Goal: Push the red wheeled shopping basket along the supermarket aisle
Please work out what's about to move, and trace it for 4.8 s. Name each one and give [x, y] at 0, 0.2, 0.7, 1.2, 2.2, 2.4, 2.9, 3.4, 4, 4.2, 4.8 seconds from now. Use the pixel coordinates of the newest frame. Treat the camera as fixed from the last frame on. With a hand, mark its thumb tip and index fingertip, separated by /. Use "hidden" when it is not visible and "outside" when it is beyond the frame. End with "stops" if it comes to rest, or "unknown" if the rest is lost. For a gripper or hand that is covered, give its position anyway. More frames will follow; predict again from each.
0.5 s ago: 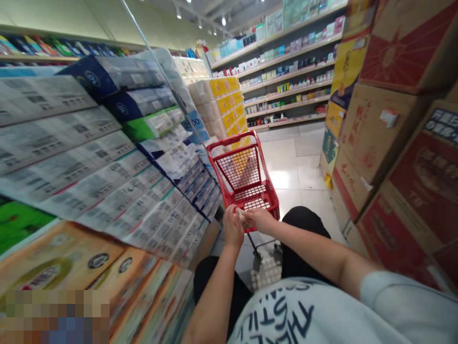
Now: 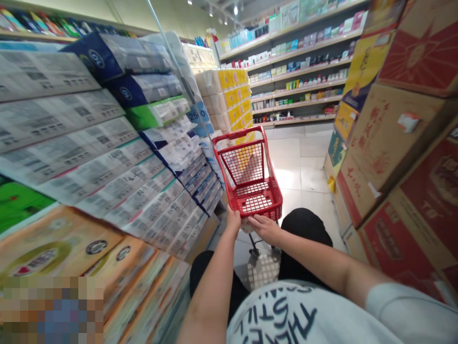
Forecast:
small whitish cleaning cloth: [247, 226] [246, 224] [247, 220] [248, 217] [244, 218] [244, 218] [250, 216] [251, 218] [251, 220] [251, 217] [255, 219]
left hand: [236, 211]/[230, 199] [235, 210]/[229, 199] [239, 204]/[245, 205] [241, 202]/[246, 203] [236, 217]/[237, 204] [236, 217]/[238, 203] [241, 215]/[242, 200] stops
right hand: [254, 229]/[249, 226] [252, 229]/[246, 225] [251, 228]/[244, 227] [250, 222]/[245, 221] [248, 223]/[240, 221] [248, 221]/[241, 219] [254, 221]/[248, 219] [258, 221]/[249, 219] [257, 220]/[249, 218] [257, 219]/[250, 217] [259, 218]/[254, 216]

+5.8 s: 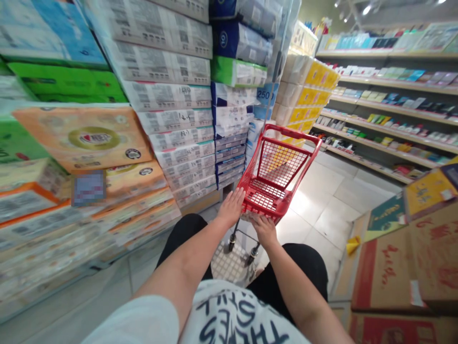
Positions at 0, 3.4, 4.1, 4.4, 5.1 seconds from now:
red wheeled shopping basket: [275, 178] [277, 179] [276, 181] [277, 189] [283, 184]
small whitish cleaning cloth: [252, 218] [257, 224] [264, 235] [245, 237] [253, 220]
left hand: [242, 206]/[244, 192] [242, 205]/[246, 194] [271, 214]/[269, 221] [255, 214]/[253, 221] [253, 204]/[255, 208]
right hand: [256, 223]/[249, 217] [262, 221]/[259, 225] [267, 227]/[260, 230] [248, 231]/[243, 238] [253, 222]/[252, 227]

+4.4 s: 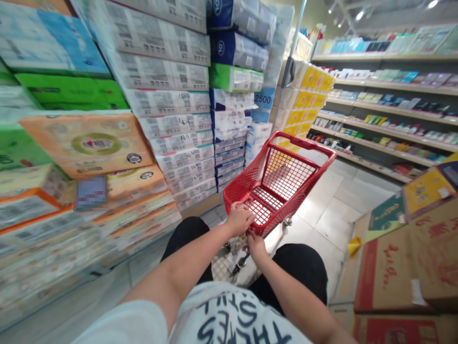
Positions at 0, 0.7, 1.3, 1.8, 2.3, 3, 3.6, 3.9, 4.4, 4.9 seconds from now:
red wheeled shopping basket: [276, 189] [281, 185] [288, 188] [292, 189] [293, 188] [295, 188] [294, 187] [294, 187] [289, 182] [286, 179]
small whitish cleaning cloth: [245, 238] [253, 221] [252, 223] [248, 224] [250, 221] [253, 220] [256, 212] [257, 211] [266, 197] [266, 193]
left hand: [255, 215]/[253, 222] [252, 205]/[254, 209] [253, 209]/[254, 213] [241, 213]/[252, 202] [243, 209]/[253, 200] [243, 210]/[253, 200] [245, 214]/[254, 205] [244, 209]/[250, 205] [243, 205]/[249, 194] [253, 205]/[252, 191]
right hand: [248, 233]/[243, 240] [253, 223]/[252, 228] [252, 224]/[251, 229] [253, 225]/[246, 221] [253, 224]/[247, 221] [254, 223]/[249, 223] [257, 217]/[252, 213] [264, 208]/[259, 204] [269, 201]/[268, 190] [269, 190]/[266, 188]

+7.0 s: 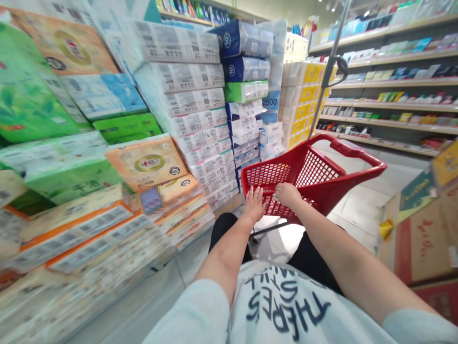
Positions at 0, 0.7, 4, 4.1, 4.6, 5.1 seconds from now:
red wheeled shopping basket: [301, 182] [298, 181] [262, 178] [264, 177] [287, 179] [295, 180]
small whitish cleaning cloth: [276, 196] [276, 195] [261, 192] [261, 191] [259, 192] [265, 193]
left hand: [267, 202]/[262, 189] [267, 202]/[266, 190] [261, 203]/[257, 188] [261, 203]/[256, 188] [257, 195]/[255, 193] [263, 198]/[261, 195]

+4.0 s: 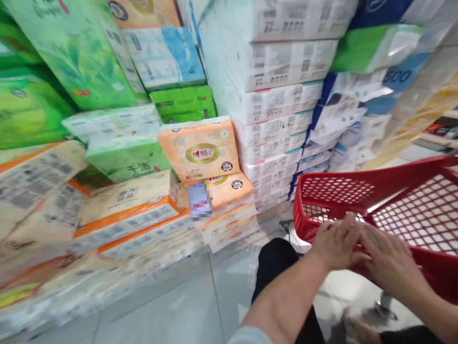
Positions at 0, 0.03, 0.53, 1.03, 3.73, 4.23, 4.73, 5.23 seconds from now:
red wheeled shopping basket: [376, 215] [383, 216] [452, 240] outside [410, 224] [441, 238] [453, 237] [451, 239]
small whitish cleaning cloth: [368, 237] [368, 236] [367, 237] [382, 245] [346, 223] [403, 243] [406, 243] [453, 258]
left hand: [370, 260]/[357, 227] [369, 259]/[356, 226] [363, 242]/[354, 234] [378, 253]/[367, 243] [339, 222]/[334, 224] [358, 230]/[350, 232] [386, 242]/[378, 243] [380, 242]/[373, 244]

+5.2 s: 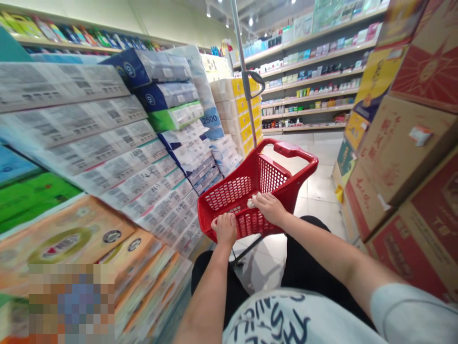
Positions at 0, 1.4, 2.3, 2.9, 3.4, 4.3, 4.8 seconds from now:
red wheeled shopping basket: [253, 192] [257, 198] [254, 194] [255, 194] [256, 194] [261, 192] [263, 192]
small whitish cleaning cloth: [253, 202] [263, 200] [240, 212] [228, 220] [230, 221] [241, 214] [241, 232]
left hand: [232, 216]/[234, 218] [235, 218]/[235, 221] [227, 226]/[225, 225] [227, 226]/[228, 224] [229, 226]/[230, 224] [230, 228]/[225, 218] [227, 241]/[223, 225]
right hand: [255, 203]/[251, 202] [264, 198]/[264, 199] [238, 212]/[242, 213] [229, 225]/[227, 221] [233, 224]/[228, 221] [240, 225]/[232, 221] [238, 241]/[232, 240]

